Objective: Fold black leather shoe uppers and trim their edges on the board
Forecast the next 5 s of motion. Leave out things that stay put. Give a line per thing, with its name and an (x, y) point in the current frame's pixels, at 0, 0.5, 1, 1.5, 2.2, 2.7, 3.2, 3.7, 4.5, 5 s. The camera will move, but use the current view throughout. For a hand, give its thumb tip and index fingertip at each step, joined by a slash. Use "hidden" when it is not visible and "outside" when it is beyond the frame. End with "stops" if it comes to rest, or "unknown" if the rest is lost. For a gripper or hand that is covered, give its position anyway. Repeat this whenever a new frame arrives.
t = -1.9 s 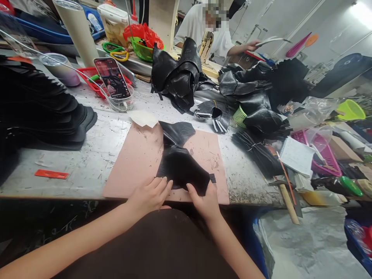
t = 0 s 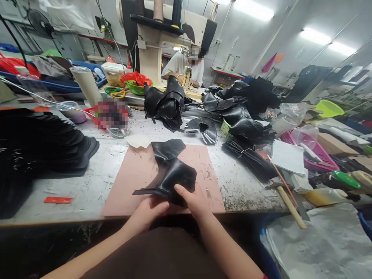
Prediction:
black leather shoe upper: (171, 170) (168, 172) (170, 172) (171, 173) (173, 174) (174, 174) (174, 174) (175, 175) (175, 174) (182, 170)
left hand: (170, 204)/(171, 201) (169, 193)/(167, 193) (175, 196)/(175, 195) (176, 194)/(174, 195) (180, 200)/(177, 194) (181, 201)/(178, 204) (184, 204)/(181, 202) (188, 207)/(182, 209) (185, 206)/(181, 207) (180, 198)/(179, 209)
right hand: (176, 185)/(176, 179) (176, 193)/(174, 185) (177, 194)/(175, 186) (182, 194)/(181, 198) (184, 196)/(185, 199) (186, 199)/(188, 203) (187, 200)/(190, 205) (187, 200)/(190, 207) (185, 203)/(188, 210) (209, 184)/(210, 176)

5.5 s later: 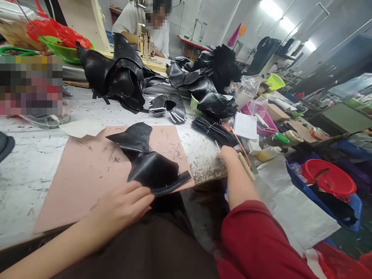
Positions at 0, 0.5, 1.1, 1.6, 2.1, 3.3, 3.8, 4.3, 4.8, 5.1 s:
black leather shoe upper: (146, 161) (146, 163) (146, 162) (145, 162) (145, 163) (140, 174) (132, 182) (137, 174) (132, 220) (143, 229)
thin silver pen: (219, 146) (187, 191) (182, 190) (182, 190) (187, 190) (191, 181) stops
narrow black strip: hidden hidden hidden hidden hidden hidden (61, 192) (21, 201) (115, 163) (123, 170)
left hand: (146, 203)/(150, 203) (160, 201)/(164, 199) (161, 203)/(162, 202) (160, 202)/(162, 202) (160, 203)/(162, 202) (121, 202)/(122, 202) (17, 204)/(18, 202) outside (98, 174)/(95, 172) (108, 192)/(108, 187)
right hand: (217, 153)/(219, 150) (176, 184)/(175, 191) (171, 182)/(177, 192) (171, 182)/(178, 193) (178, 180)/(183, 193) (233, 169)/(235, 161) (105, 158)/(98, 155) (120, 135)/(115, 139) (108, 203)/(113, 201) (121, 193)/(127, 194)

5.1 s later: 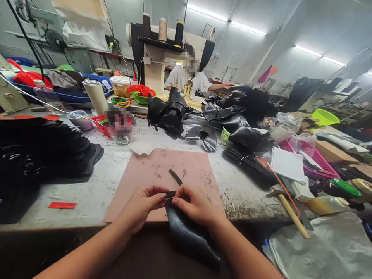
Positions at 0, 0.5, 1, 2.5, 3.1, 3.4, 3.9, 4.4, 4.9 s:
black leather shoe upper: (191, 236) (194, 239) (194, 237) (197, 226) (197, 220) (196, 221) (193, 223) (192, 223) (192, 228)
narrow black strip: (177, 181) (179, 181) (180, 181) (188, 163) (184, 176) (182, 178) (186, 185) (185, 186) (186, 178)
left hand: (170, 196)/(167, 192) (173, 201)/(172, 195) (173, 205)/(173, 196) (175, 191)/(173, 193) (174, 194)/(177, 194) (172, 194)/(179, 191) (177, 196)/(172, 199) (173, 197)/(177, 199) (181, 199)/(174, 203)
right hand: (173, 200)/(176, 202) (178, 200)/(181, 203) (179, 200)/(183, 204) (185, 195)/(187, 195) (186, 189)/(190, 189) (185, 189)/(190, 192) (193, 194)/(192, 193) (191, 191)/(191, 191) (192, 193)/(192, 195)

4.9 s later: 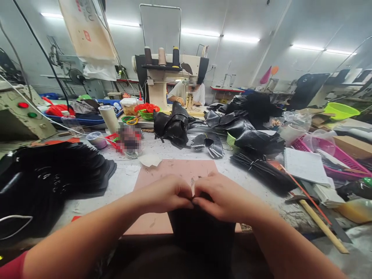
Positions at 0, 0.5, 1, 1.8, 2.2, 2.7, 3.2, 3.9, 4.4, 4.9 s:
black leather shoe upper: (202, 236) (202, 232) (204, 230) (201, 223) (197, 226) (201, 232) (198, 231) (192, 228) (196, 230) (197, 233)
narrow black strip: (193, 186) (198, 194) (199, 192) (202, 185) (201, 185) (206, 177) (205, 185) (202, 174) (204, 180) (210, 176)
left hand: (190, 207)/(184, 212) (194, 206)/(189, 210) (193, 205)/(193, 206) (199, 194)/(198, 196) (201, 192)/(201, 195) (201, 198)/(197, 202) (203, 200)/(204, 198) (201, 191)/(200, 193) (203, 196)/(201, 200) (204, 192)/(205, 194)
right hand: (200, 201)/(201, 203) (205, 198)/(205, 198) (204, 196)/(207, 199) (210, 187)/(214, 194) (207, 190)/(208, 196) (211, 200)/(212, 206) (209, 193)/(206, 197) (209, 197)/(212, 201) (210, 192)/(217, 200) (215, 197)/(216, 202)

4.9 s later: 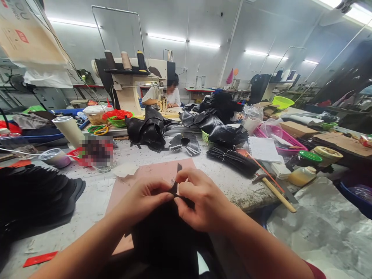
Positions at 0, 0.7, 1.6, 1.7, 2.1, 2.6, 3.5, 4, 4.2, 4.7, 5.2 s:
black leather shoe upper: (165, 239) (171, 240) (165, 228) (164, 228) (165, 228) (163, 233) (164, 230) (163, 233) (162, 234) (165, 237) (167, 238)
narrow black strip: (177, 178) (179, 182) (178, 179) (178, 177) (177, 179) (172, 181) (172, 186) (170, 182) (170, 182) (175, 179) (174, 176)
left hand: (173, 195)/(175, 196) (177, 195)/(178, 195) (172, 188)/(176, 191) (172, 188)/(176, 191) (171, 191)/(175, 190) (171, 192)/(169, 198) (169, 196)/(167, 198) (169, 190)/(168, 191) (169, 190)/(170, 191) (174, 189)/(173, 192) (171, 190)/(175, 190)
right hand: (180, 198)/(181, 203) (183, 190)/(184, 200) (181, 185)/(182, 193) (182, 188)/(183, 195) (181, 186)/(184, 193) (178, 192)/(181, 200) (178, 191)/(182, 195) (176, 187)/(180, 188) (176, 187)/(181, 189) (178, 188)/(178, 190) (180, 190)/(179, 197)

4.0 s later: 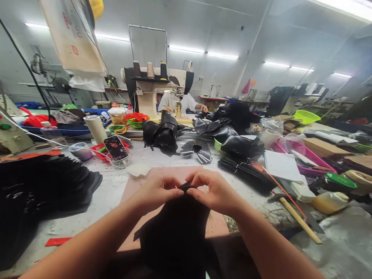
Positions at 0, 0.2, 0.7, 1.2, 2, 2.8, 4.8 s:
black leather shoe upper: (174, 234) (174, 235) (178, 239) (179, 240) (179, 240) (191, 241) (169, 115)
narrow black strip: (186, 185) (187, 185) (191, 182) (190, 180) (193, 182) (195, 182) hidden
left hand: (185, 192)/(183, 193) (186, 193)/(185, 194) (190, 193)/(188, 195) (186, 193)/(189, 194) (189, 192)/(189, 196) (188, 193)/(191, 198) unknown
right hand: (192, 191)/(197, 193) (192, 190)/(198, 193) (194, 192)/(194, 194) (195, 195)/(194, 201) (195, 194)/(196, 198) (192, 189)/(197, 192) (186, 175)/(182, 172)

